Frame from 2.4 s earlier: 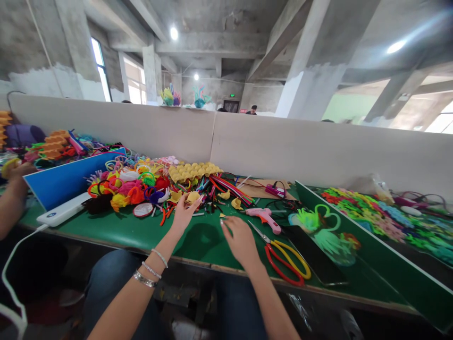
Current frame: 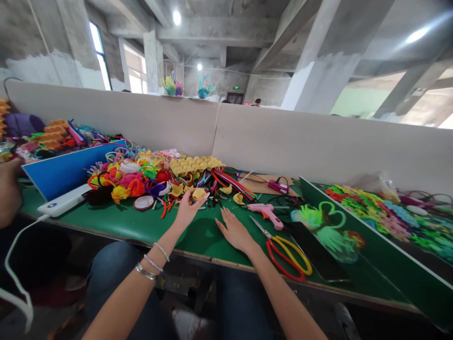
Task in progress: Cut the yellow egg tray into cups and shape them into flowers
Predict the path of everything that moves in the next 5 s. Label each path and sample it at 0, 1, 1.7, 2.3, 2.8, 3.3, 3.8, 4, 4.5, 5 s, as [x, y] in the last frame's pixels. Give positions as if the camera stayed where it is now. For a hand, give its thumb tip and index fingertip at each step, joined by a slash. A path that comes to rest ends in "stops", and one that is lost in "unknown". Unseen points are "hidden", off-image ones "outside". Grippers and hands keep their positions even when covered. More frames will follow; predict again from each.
right hand: [216, 221]/[221, 209] [180, 277]/[172, 270] [223, 221]/[226, 211] [215, 235]/[215, 221] [211, 250]/[210, 230] [219, 225]/[225, 213] [216, 243]/[219, 225] [217, 253]/[216, 232] [225, 216]/[235, 216] [246, 206]/[245, 214]

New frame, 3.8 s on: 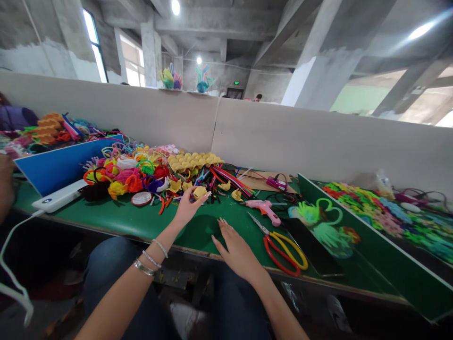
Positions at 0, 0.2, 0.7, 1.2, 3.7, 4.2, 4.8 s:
yellow egg tray cup: [200, 194] [200, 193] [199, 193] [199, 193] [210, 206] [220, 217] [224, 214]
shallow yellow egg tray cap: [201, 191] [201, 191] [201, 191] [200, 190] [211, 203] [222, 214] [226, 211]
left hand: [206, 196]/[202, 189] [206, 196]/[201, 189] [207, 195]/[202, 189] [206, 195]/[201, 188] [219, 211]/[211, 200] [226, 226]/[223, 209] [228, 223]/[221, 204]
right hand: [214, 239]/[217, 221] [215, 249]/[215, 228] [223, 212]/[233, 212] [244, 203]/[244, 210] [342, 258]/[341, 262] [225, 225]/[224, 202] [227, 217]/[224, 203]

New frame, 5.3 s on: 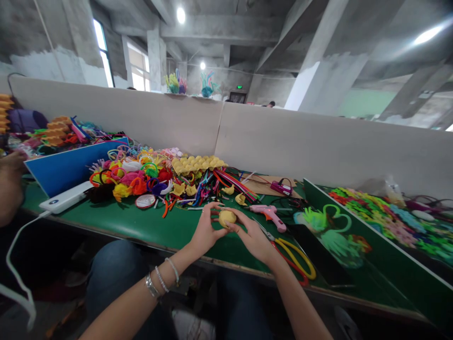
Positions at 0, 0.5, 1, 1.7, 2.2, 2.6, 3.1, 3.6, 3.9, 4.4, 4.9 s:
shallow yellow egg tray cap: [228, 217] [226, 219] [228, 219] [227, 219] [226, 220] [225, 219] [229, 220] [225, 217] [223, 216] [237, 213] [234, 224]
left hand: [232, 229]/[220, 207] [227, 231]/[227, 216] [226, 228]/[229, 212] [225, 230]/[227, 215] [233, 232]/[232, 218] [233, 235]/[230, 217] [235, 234]/[232, 235] [232, 233]/[224, 218] [230, 230]/[223, 218] [234, 233]/[228, 220] [230, 223]/[222, 212]
right hand: [229, 223]/[224, 209] [228, 228]/[224, 210] [230, 227]/[227, 208] [233, 227]/[225, 208] [231, 223]/[223, 214] [230, 219]/[222, 213] [232, 217]/[225, 216] [231, 218]/[223, 205] [227, 220]/[219, 205] [239, 215]/[234, 204] [237, 219]/[240, 210]

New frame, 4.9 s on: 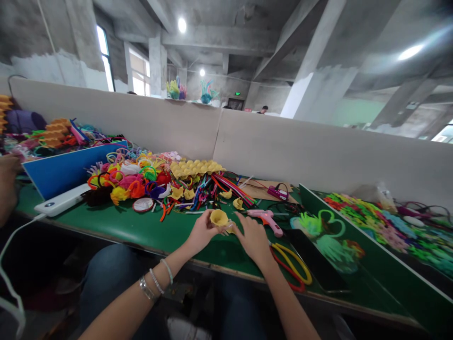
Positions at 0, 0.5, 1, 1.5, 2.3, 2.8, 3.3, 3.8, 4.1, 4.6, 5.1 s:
pink hot glue gun: [267, 217] [266, 216] [279, 201] [260, 217] [250, 219] [249, 219] [250, 218] stops
right hand: [235, 223]/[237, 214] [262, 221]/[271, 219] [269, 208]/[280, 209] [247, 225]/[260, 221] [243, 228]/[253, 221] [243, 229]/[252, 221] [244, 228]/[253, 221] [245, 228]/[253, 221] stops

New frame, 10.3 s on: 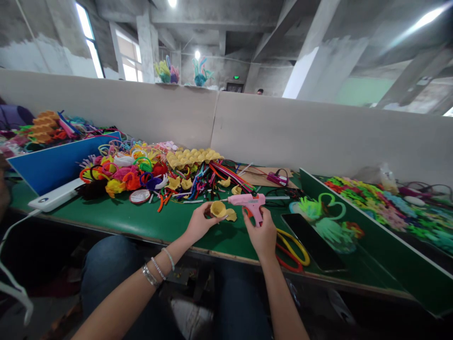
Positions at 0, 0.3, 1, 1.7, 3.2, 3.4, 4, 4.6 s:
yellow egg tray cup: [218, 210] [218, 210] [217, 209] [215, 206] [212, 203] stops
left hand: [226, 218]/[220, 207] [225, 218]/[220, 207] [225, 217]/[219, 206] [222, 213]/[216, 203] [221, 210]/[214, 201] stops

